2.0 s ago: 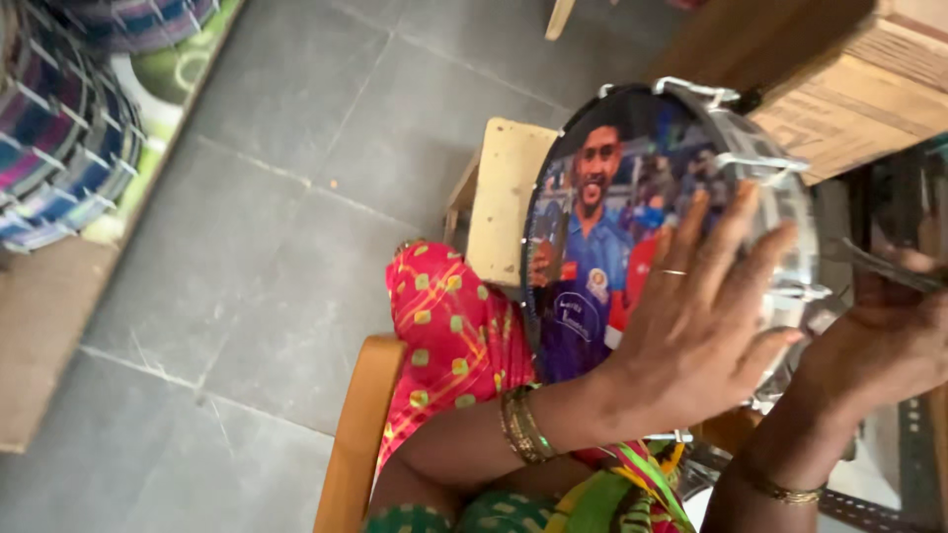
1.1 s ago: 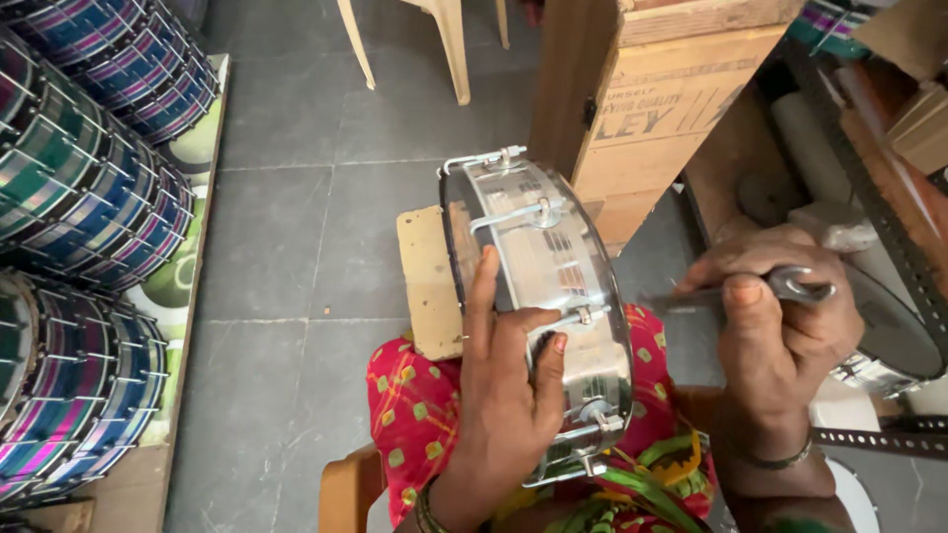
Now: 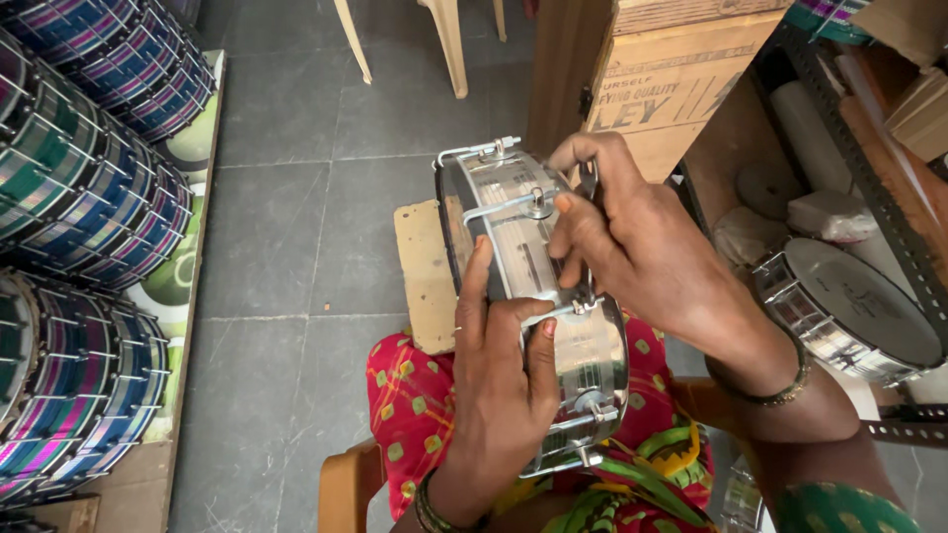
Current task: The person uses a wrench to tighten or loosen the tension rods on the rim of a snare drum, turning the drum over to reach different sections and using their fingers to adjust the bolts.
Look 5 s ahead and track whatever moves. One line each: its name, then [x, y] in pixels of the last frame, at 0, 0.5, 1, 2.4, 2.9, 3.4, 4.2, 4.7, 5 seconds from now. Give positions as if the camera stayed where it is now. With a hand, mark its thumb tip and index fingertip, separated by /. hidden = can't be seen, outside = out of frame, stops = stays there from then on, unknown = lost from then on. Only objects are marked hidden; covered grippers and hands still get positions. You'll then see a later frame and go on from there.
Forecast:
chrome snare drum with picture drumhead: [533, 303] [531, 297] [531, 306] [533, 311] [528, 314] [525, 315] [526, 306] [515, 313] [515, 311]
steel open-ended wrench: [587, 234] [617, 357] [683, 248] [656, 388] [610, 250] [676, 382] [591, 229] [613, 227] [584, 230]
left hand: [546, 322]/[538, 303] [536, 313]/[532, 299] [536, 314]/[533, 304] [538, 326]/[535, 315] [539, 328]/[535, 318] [529, 323]/[528, 296] [515, 319]/[536, 295] [515, 324]/[535, 300] [508, 321]/[529, 298]
right hand: [566, 206]/[564, 170] [615, 359]/[627, 364] [715, 226]/[717, 196] [634, 386]/[657, 394] [624, 223]/[609, 193] [674, 397]/[660, 386] [576, 194]/[558, 161] [614, 196]/[584, 160] [579, 198]/[567, 157]

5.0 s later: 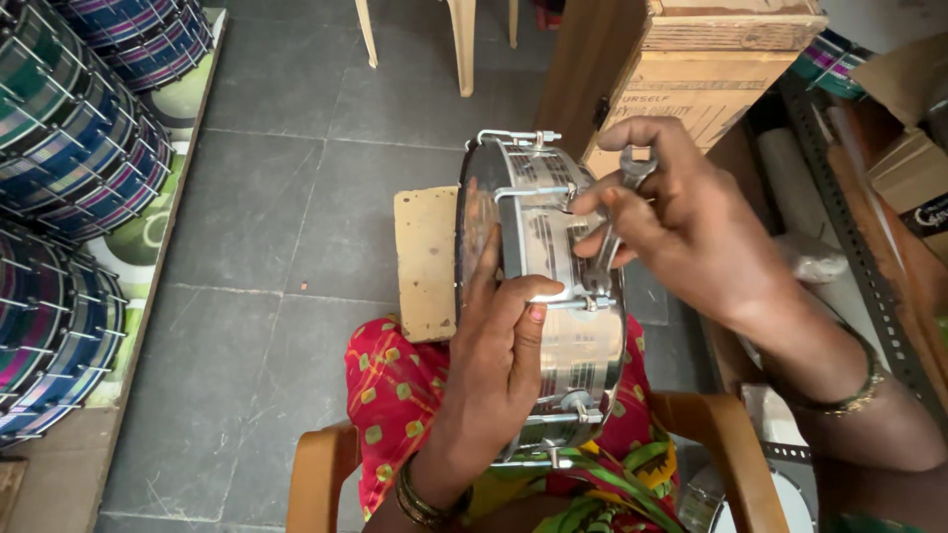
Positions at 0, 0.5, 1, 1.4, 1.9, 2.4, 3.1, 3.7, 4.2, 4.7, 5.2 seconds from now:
chrome snare drum with picture drumhead: [541, 296] [540, 297] [543, 294] [542, 296] [545, 300] [547, 297] [542, 301] [546, 296] [552, 298] [551, 296] [557, 307]
steel open-ended wrench: [616, 224] [608, 221] [628, 218] [617, 220] [616, 226] [640, 217] [623, 241] [775, 350] [663, 275] [610, 361] [652, 260]
left hand: [535, 305]/[554, 286] [533, 301]/[551, 285] [535, 303]/[557, 289] [535, 303]/[555, 288] [536, 305]/[555, 288] [535, 305]/[551, 288] [534, 307]/[551, 294] [531, 304]/[547, 290] [530, 307]/[550, 271] stops
right hand: [617, 191]/[608, 149] [614, 198]/[583, 162] [622, 180]/[606, 150] [644, 202]/[603, 160] [600, 195]/[592, 179] [654, 167]/[634, 148] [624, 209]/[606, 193] [771, 366]/[760, 326] [665, 258]/[650, 217] [609, 381]/[606, 381] [663, 249]/[655, 209]

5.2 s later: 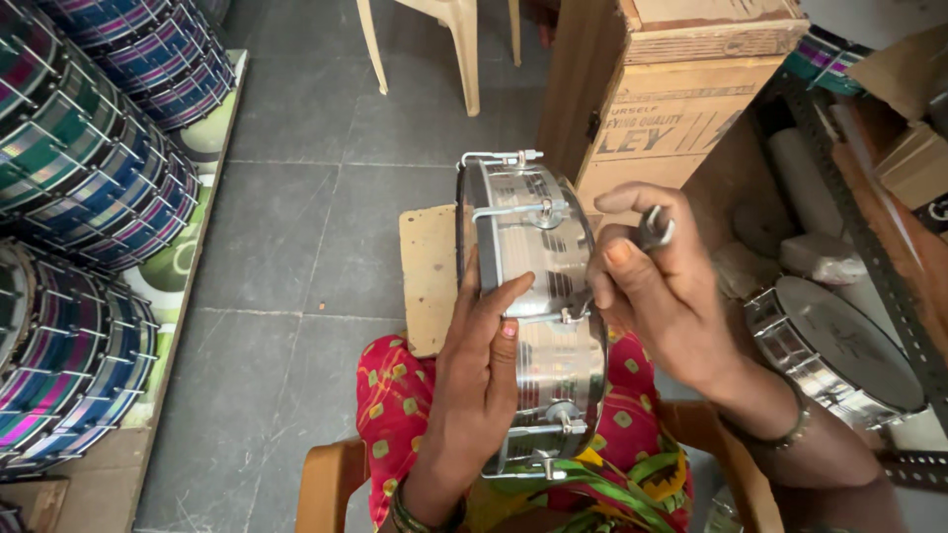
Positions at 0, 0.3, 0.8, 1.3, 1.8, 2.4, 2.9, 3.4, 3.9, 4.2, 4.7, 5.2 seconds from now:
chrome snare drum with picture drumhead: [532, 312] [529, 310] [529, 307] [526, 300] [528, 303] [526, 303] [525, 306] [525, 302] [526, 306] [534, 294] [539, 287] [531, 309]
steel open-ended wrench: [622, 264] [588, 368] [628, 267] [731, 363] [631, 369] [650, 381] [656, 255] [659, 326] [726, 375] [670, 344] [653, 298] [724, 394]
left hand: [506, 320]/[525, 276] [508, 320]/[527, 276] [505, 319]/[525, 277] [505, 317]/[522, 273] [507, 319]/[524, 275] [514, 324]/[524, 279] [526, 348]/[525, 287] [526, 354]/[522, 292] [526, 363]/[526, 299] [527, 360]/[524, 296] [526, 374]/[523, 316] [525, 384]/[521, 321]
right hand: [631, 252]/[623, 214] [577, 406]/[580, 397] [644, 259]/[635, 228] [729, 377]/[706, 370] [619, 373]/[608, 367] [685, 393]/[618, 379] [655, 240]/[677, 168] [646, 317]/[672, 279] [721, 373]/[763, 338] [695, 358]/[727, 310] [667, 279]/[678, 235] [706, 411]/[734, 389]

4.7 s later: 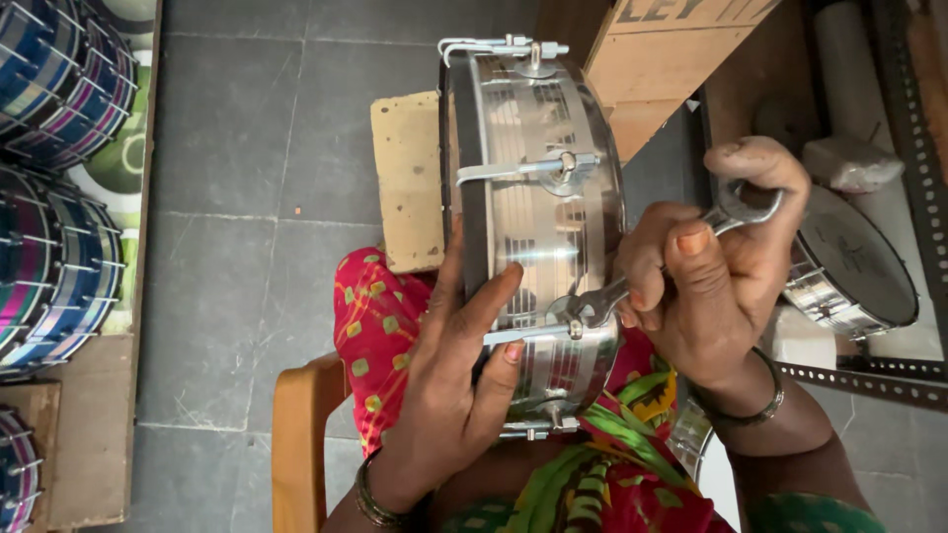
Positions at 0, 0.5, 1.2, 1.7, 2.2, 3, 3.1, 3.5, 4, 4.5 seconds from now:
chrome snare drum with picture drumhead: [532, 234] [520, 262] [514, 264] [515, 259] [516, 260] [517, 259] [513, 269] [515, 275] [508, 269] [517, 310]
steel open-ended wrench: [674, 255] [753, 378] [685, 377] [738, 417] [671, 278] [677, 298] [661, 285] [663, 418] [685, 294] [708, 370]
left hand: [512, 338]/[510, 270] [510, 348]/[508, 277] [524, 359]/[518, 286] [531, 358]/[525, 285] [523, 364]/[521, 289] [522, 365]/[515, 292] [520, 366]/[513, 292] [518, 371]/[512, 297] [522, 357]/[510, 277] [515, 358]/[456, 251]
right hand: [697, 233]/[715, 173] [726, 394]/[767, 373] [686, 348]/[718, 337] [711, 405]/[747, 398] [674, 241]/[687, 191] [680, 271]/[706, 206] [661, 247]/[681, 187] [708, 445]/[642, 410] [673, 266]/[715, 207] [689, 357]/[730, 306]

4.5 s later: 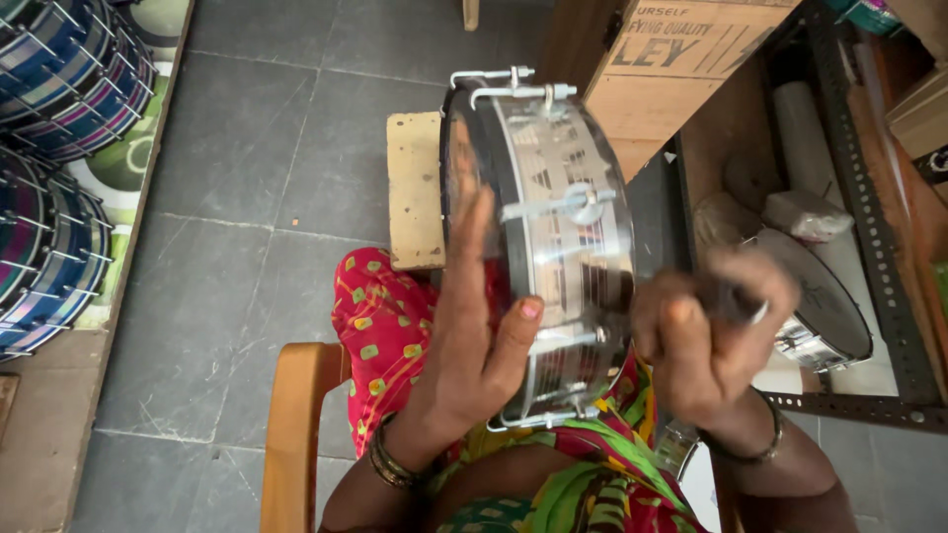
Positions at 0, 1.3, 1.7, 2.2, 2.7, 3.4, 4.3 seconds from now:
chrome snare drum with picture drumhead: [538, 249] [537, 263] [546, 269] [533, 237] [525, 207] [522, 243] [526, 258]
steel open-ended wrench: [699, 308] [644, 341] [698, 232] [686, 228] [741, 282] [654, 189] [664, 201]
left hand: [534, 293]/[487, 195] [548, 325]/[550, 264] [544, 341]/[542, 282] [541, 323]/[537, 268] [534, 312]/[533, 258] [541, 331]/[539, 275] [537, 338]/[537, 281]
right hand: [683, 299]/[718, 250] [631, 367]/[651, 358] [746, 196]/[737, 156] [672, 234]/[670, 201] [722, 296]/[713, 282] [667, 141]/[666, 104] [688, 158]/[678, 123]

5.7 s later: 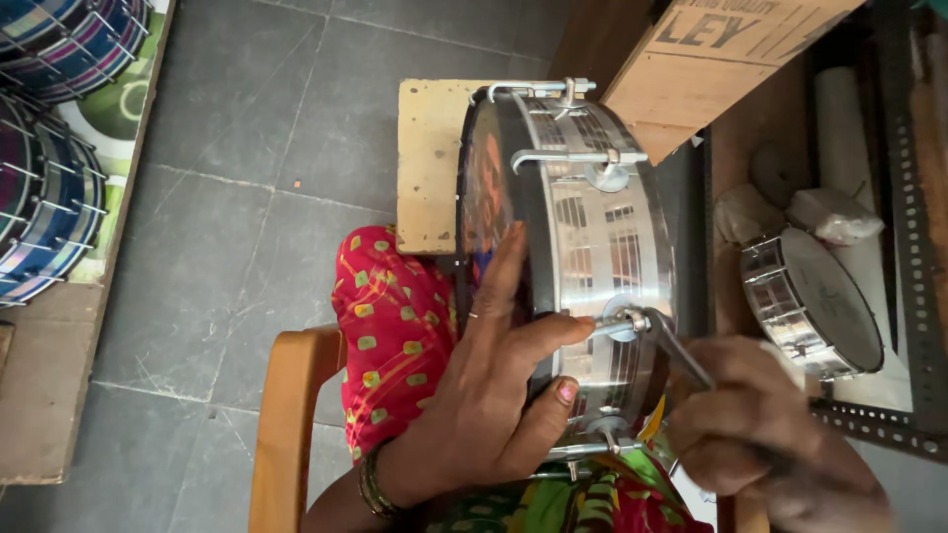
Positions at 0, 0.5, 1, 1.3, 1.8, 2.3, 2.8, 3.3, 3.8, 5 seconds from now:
chrome snare drum with picture drumhead: [564, 275] [564, 284] [570, 283] [565, 291] [574, 286] [570, 276] [572, 293] [571, 288] [575, 292] [578, 346]
steel open-ended wrench: [718, 397] [744, 405] [759, 276] [791, 278] [718, 235] [762, 407] [716, 245] [788, 369] [749, 263] [699, 181]
left hand: [566, 377]/[576, 317] [563, 378]/[574, 315] [566, 382]/[580, 318] [561, 382]/[579, 315] [568, 380]/[585, 315] [568, 383]/[586, 316] [560, 375]/[574, 313] [561, 372]/[574, 309] [551, 369]/[570, 301] [552, 350]/[574, 293]
right hand: [775, 371]/[776, 328] [749, 472]/[707, 414] [759, 244]/[744, 214] [784, 247]/[761, 211] [742, 184]/[719, 149] [791, 446]/[746, 413] [708, 178]/[699, 144] [788, 367]/[846, 326] [757, 219]/[774, 174] [699, 136]/[701, 104]

